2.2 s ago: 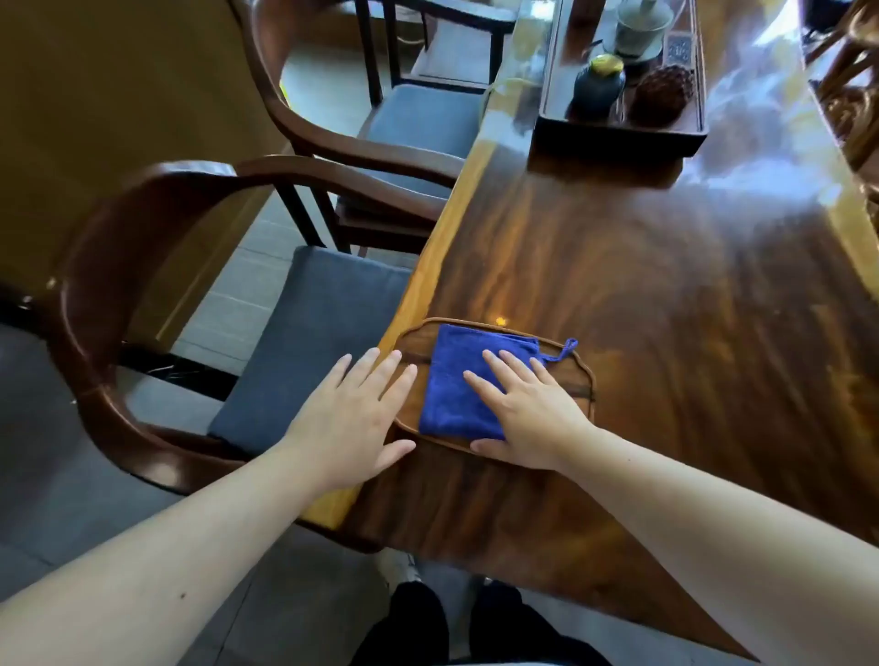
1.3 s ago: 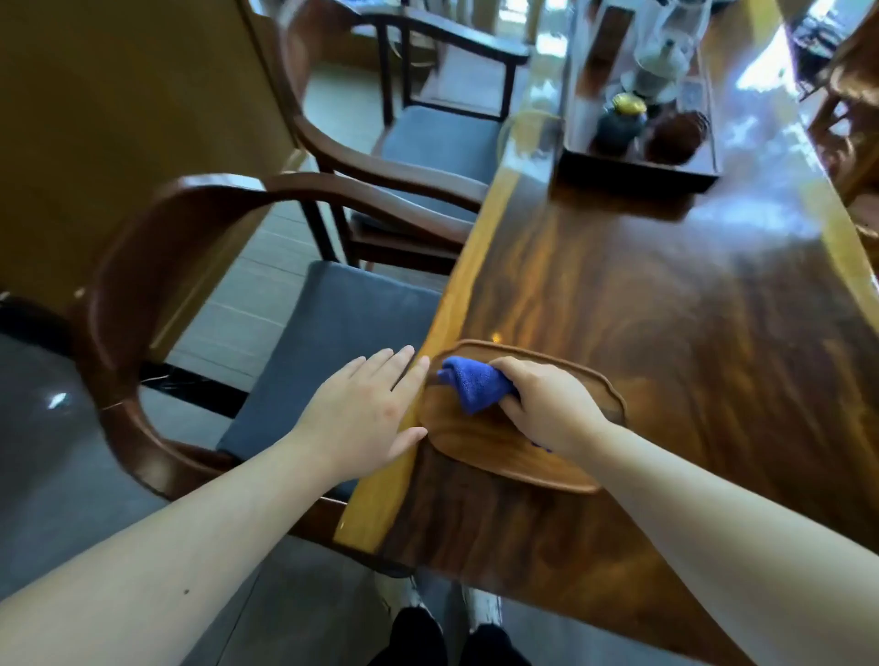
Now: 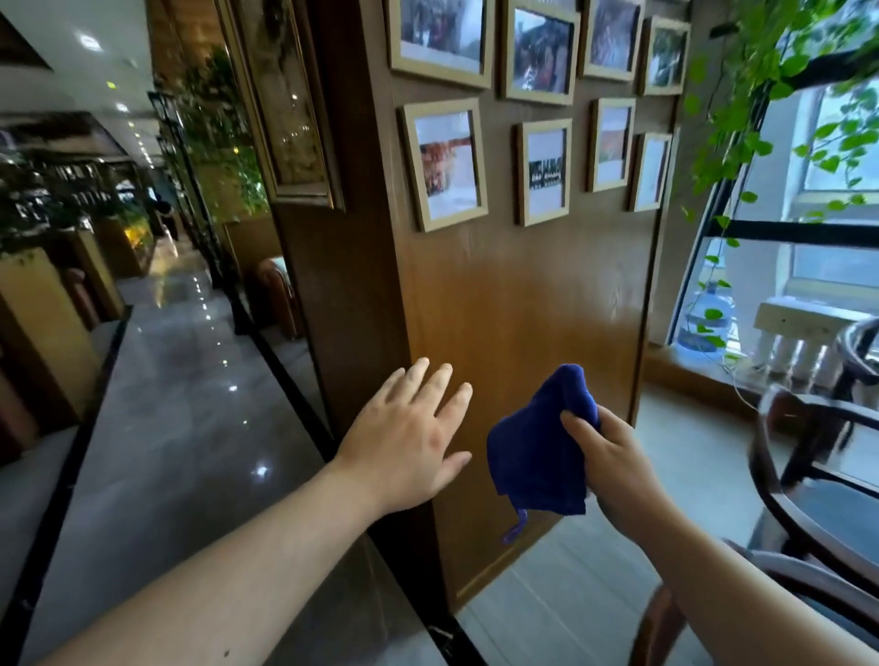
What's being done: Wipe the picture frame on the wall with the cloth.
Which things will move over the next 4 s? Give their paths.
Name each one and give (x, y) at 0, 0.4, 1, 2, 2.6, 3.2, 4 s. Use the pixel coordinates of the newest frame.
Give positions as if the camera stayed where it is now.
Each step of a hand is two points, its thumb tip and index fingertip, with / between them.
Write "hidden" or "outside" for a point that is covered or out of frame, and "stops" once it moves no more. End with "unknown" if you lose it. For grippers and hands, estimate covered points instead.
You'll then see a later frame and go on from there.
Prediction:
blue cloth: (544, 445) (491, 298) (473, 199) (451, 187) (453, 169) (461, 165) (549, 183)
left hand: (469, 452)/(462, 379) (448, 309)/(430, 233) (425, 218)/(431, 182) (410, 207)/(416, 186) (410, 206)/(417, 185) (410, 204)/(418, 186) (491, 201)/(500, 186)
right hand: (565, 412)/(550, 411) (507, 274)/(498, 266) (483, 182)/(477, 173) (446, 208)/(442, 180) (448, 190)/(442, 164) (462, 178)/(453, 157) (548, 186)/(543, 171)

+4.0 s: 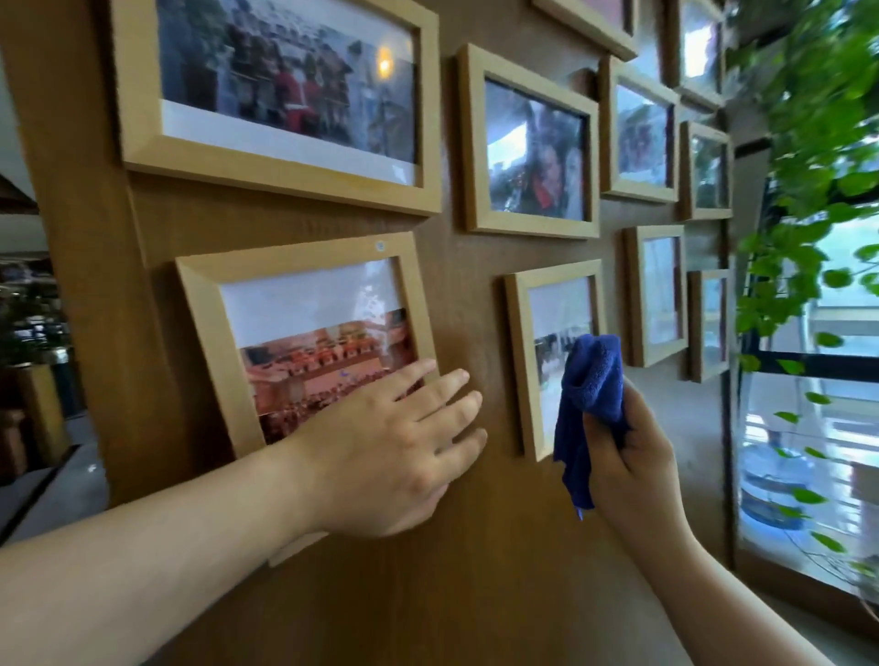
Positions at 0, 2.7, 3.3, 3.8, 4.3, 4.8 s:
blue cloth: (591, 405) (589, 331) (592, 165) (519, 129) (559, 142) (532, 176)
left hand: (449, 471)/(472, 421) (533, 376)/(524, 338) (499, 242)/(501, 187) (461, 219)/(474, 193) (480, 215)/(472, 193) (477, 209)/(474, 198)
right hand: (591, 414)/(577, 386) (600, 352)/(587, 312) (584, 201)/(591, 146) (512, 161)/(500, 106) (570, 157)/(567, 115) (531, 213)/(514, 171)

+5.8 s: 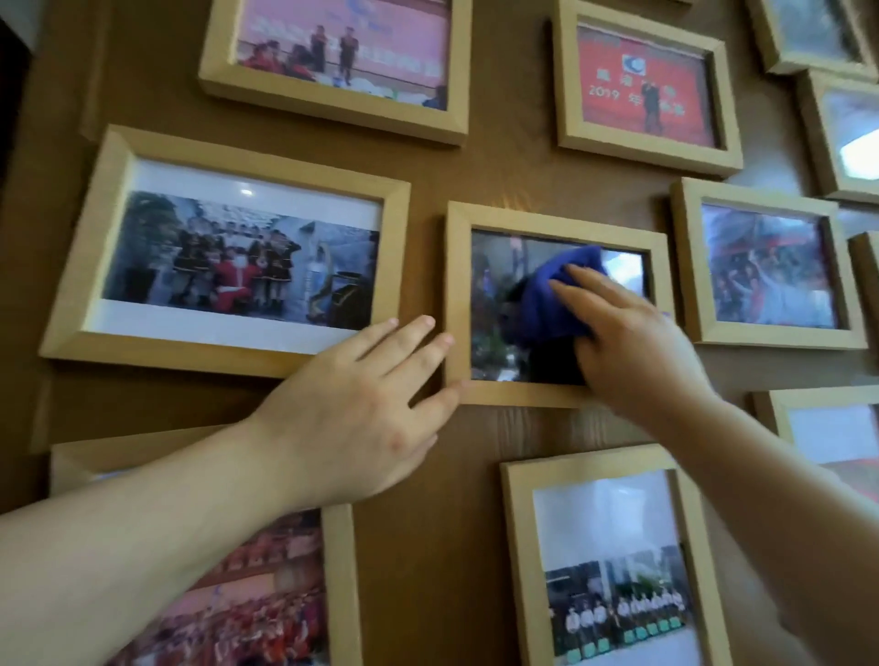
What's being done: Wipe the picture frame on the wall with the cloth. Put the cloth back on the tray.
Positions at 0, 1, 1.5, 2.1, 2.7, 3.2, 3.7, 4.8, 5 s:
blue cloth: (556, 297) (228, 235) (263, 238) (184, 275) (289, 262) (473, 460) outside hidden hidden
left hand: (435, 422)/(452, 368) (72, 374)/(82, 281) (90, 354)/(86, 276) (91, 358)/(87, 273) (83, 371)/(89, 282) (227, 549)/(263, 420) outside unknown
right hand: (578, 331)/(555, 280) (224, 271)/(193, 203) (278, 282)/(251, 220) (172, 311)/(159, 264) (320, 299)/(283, 226) (512, 529)/(461, 415) outside unknown

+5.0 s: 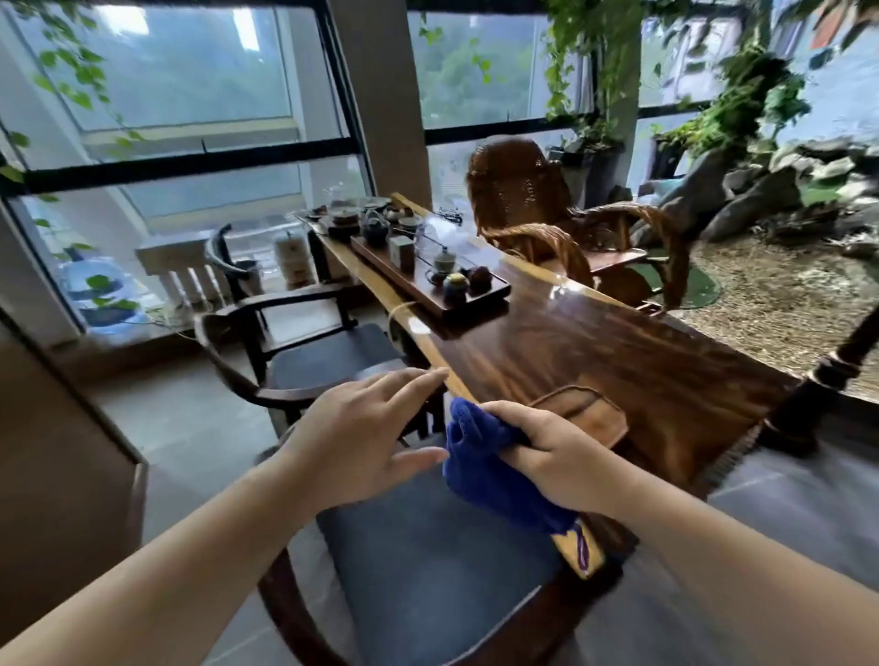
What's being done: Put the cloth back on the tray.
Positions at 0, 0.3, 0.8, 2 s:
blue cloth: (494, 467) (598, 488) (551, 409) (574, 355)
left hand: (446, 450)/(441, 370) (566, 468)/(567, 415) (540, 363)/(531, 362) (551, 354)/(548, 357)
right hand: (500, 447)/(457, 418) (583, 457)/(550, 435) (557, 393)/(545, 385) (589, 344)/(582, 344)

